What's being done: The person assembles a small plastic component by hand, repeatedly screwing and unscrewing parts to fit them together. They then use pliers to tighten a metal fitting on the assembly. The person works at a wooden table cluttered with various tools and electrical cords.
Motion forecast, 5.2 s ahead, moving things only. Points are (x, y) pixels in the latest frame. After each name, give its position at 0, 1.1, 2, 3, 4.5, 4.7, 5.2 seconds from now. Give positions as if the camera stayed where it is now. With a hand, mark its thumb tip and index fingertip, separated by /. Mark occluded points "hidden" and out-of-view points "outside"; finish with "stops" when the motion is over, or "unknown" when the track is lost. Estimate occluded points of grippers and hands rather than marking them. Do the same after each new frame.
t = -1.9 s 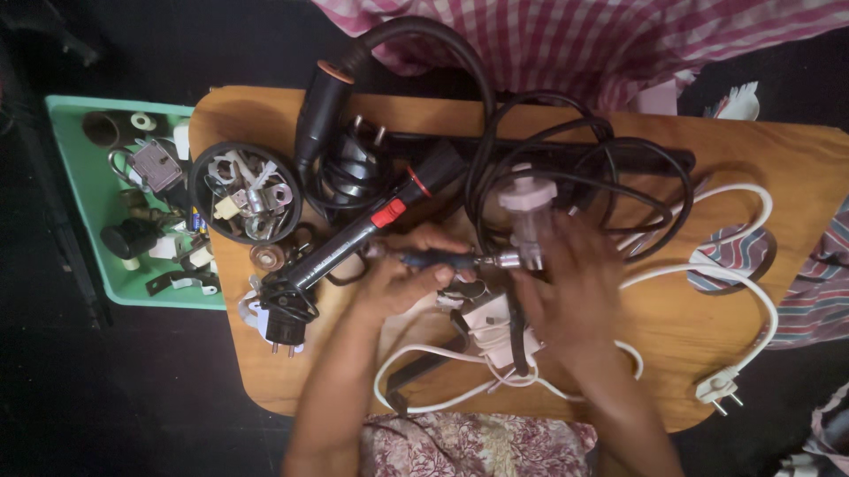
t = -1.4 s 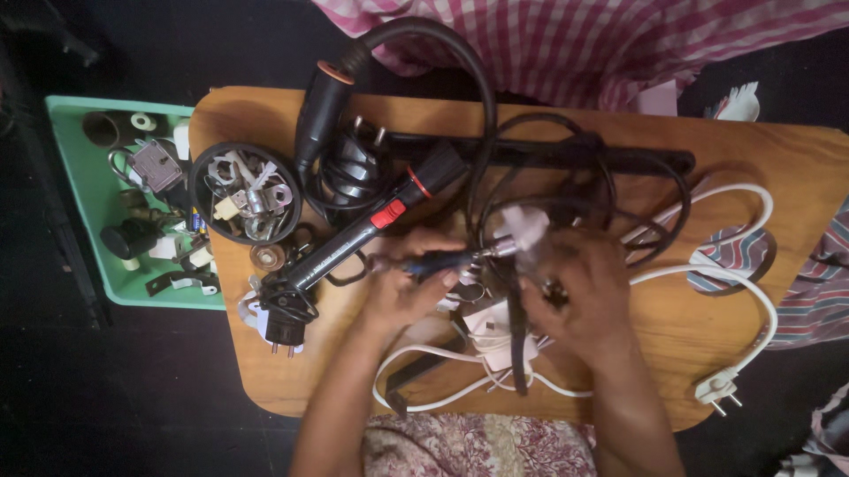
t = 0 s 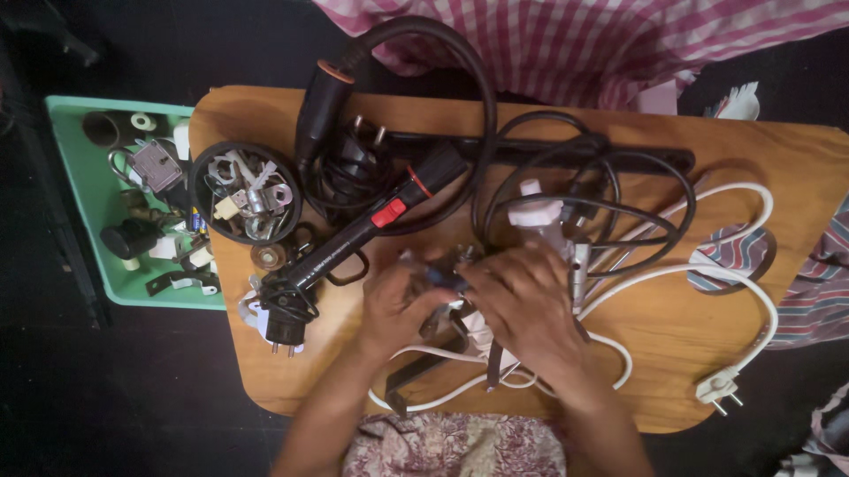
blue Y-shaped socket wrench: (442, 277) (450, 261) (455, 255) (452, 257) stops
green-handled tool: hidden hidden hidden (197, 279) (170, 265) (163, 260) (163, 260)
left hand: (447, 294)/(437, 264) (443, 291)/(446, 270) (434, 346)/(445, 310) (160, 203)/(91, 192) (136, 216)/(101, 199) (168, 192)/(115, 167) (254, 252)/(245, 228)
right hand: (468, 295)/(465, 270) (464, 289)/(469, 266) (471, 274)/(476, 259) (469, 278)/(481, 260) (467, 279)/(477, 262) stops

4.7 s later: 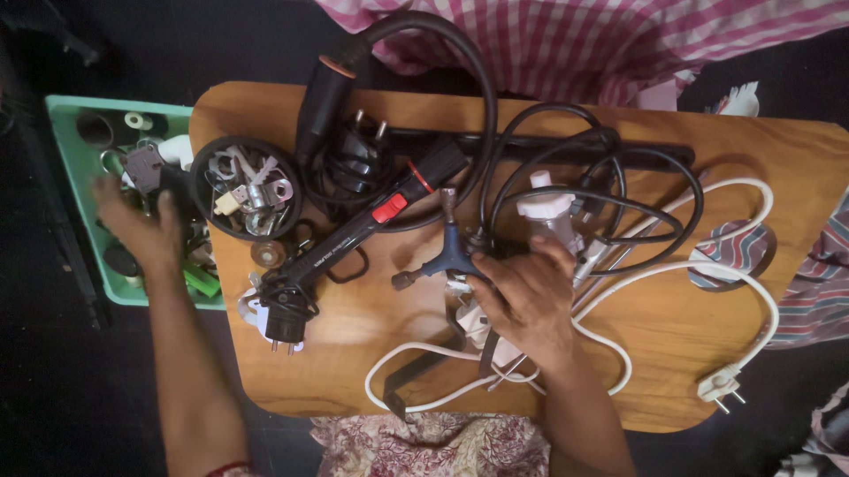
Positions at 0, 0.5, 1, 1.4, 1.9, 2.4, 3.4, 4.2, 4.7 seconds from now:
blue Y-shaped socket wrench: (451, 257) (450, 258) (450, 258) (450, 258) (447, 257) (467, 278) (457, 266) (450, 258) (450, 257)
green-handled tool: (196, 277) (196, 277) (196, 277) (142, 177) (156, 153) stops
silver padlock: (143, 167) (143, 167) (143, 167) (166, 157) (156, 175) stops
left hand: (169, 194)/(116, 169) (254, 254)/(245, 229) (186, 259)/(124, 259) (207, 235)/(182, 213) (316, 367)/(327, 342) (485, 303)/(467, 259) (408, 316)/(392, 286) (252, 281)/(252, 252) (247, 259)/(241, 235)
right hand: (467, 278)/(478, 261) (468, 277)/(474, 261) (466, 278)/(474, 265) (466, 276)/(476, 263) (465, 280)/(473, 265) (495, 307)/(498, 294) (470, 290)/(490, 268) (464, 283)/(486, 264) (463, 282)/(486, 262)

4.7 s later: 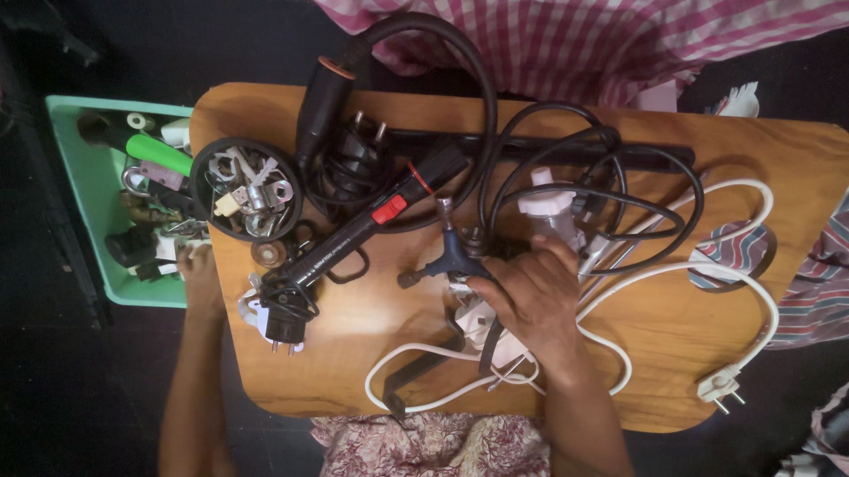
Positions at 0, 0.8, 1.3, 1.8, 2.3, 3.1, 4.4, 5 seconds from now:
blue Y-shaped socket wrench: (452, 258) (441, 260) (441, 260) (441, 260) (405, 267) (347, 277) (412, 292) (412, 292)
dark-handled pliers: (492, 339) (492, 339) (492, 339) (492, 339) (492, 339) (492, 339) (492, 339) (518, 299)
small silver open-end spanner: hidden (518, 359) (561, 262) (558, 272) (557, 271) (557, 266) (539, 271) (699, 296)
left hand: (248, 259)/(242, 236) (496, 381)/(484, 358) (234, 311)/(237, 299) (382, 309)/(388, 284) (466, 297)/(482, 283) (306, 282)/(324, 253) (478, 369)/(473, 311) (466, 374)/(484, 328)
right hand: (465, 283)/(488, 263) (495, 394)/(490, 339) (579, 259)/(537, 235) (577, 273)/(545, 248) (571, 277)/(547, 253) (545, 284)/(541, 258) (539, 290)/(523, 272) (670, 313)/(666, 299)

